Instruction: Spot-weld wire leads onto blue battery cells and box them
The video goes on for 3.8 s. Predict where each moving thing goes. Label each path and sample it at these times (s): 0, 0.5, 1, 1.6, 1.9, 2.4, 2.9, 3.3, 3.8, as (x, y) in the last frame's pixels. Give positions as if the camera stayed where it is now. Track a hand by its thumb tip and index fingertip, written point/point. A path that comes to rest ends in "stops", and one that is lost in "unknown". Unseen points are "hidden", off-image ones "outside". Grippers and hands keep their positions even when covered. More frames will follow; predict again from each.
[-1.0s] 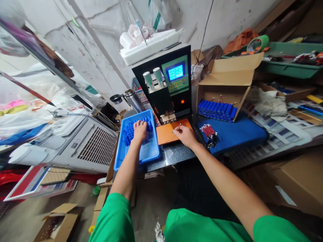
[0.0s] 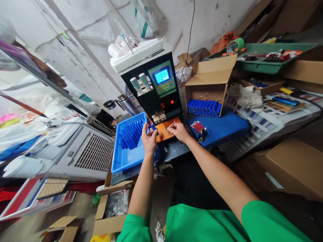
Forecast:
wire lead with metal tab: (172, 126) (170, 125) (168, 122) stops
blue battery cell: (150, 131) (161, 127) stops
left hand: (157, 128)/(149, 122) (168, 126)/(165, 128) (167, 126)/(166, 124) stops
right hand: (167, 128)/(169, 130) (168, 125)/(169, 127) (166, 121)/(168, 124) (164, 121)/(164, 123) (164, 121)/(164, 123) (163, 121)/(164, 123) (164, 122)/(164, 123) (164, 122)/(164, 123) (166, 124)/(169, 127)

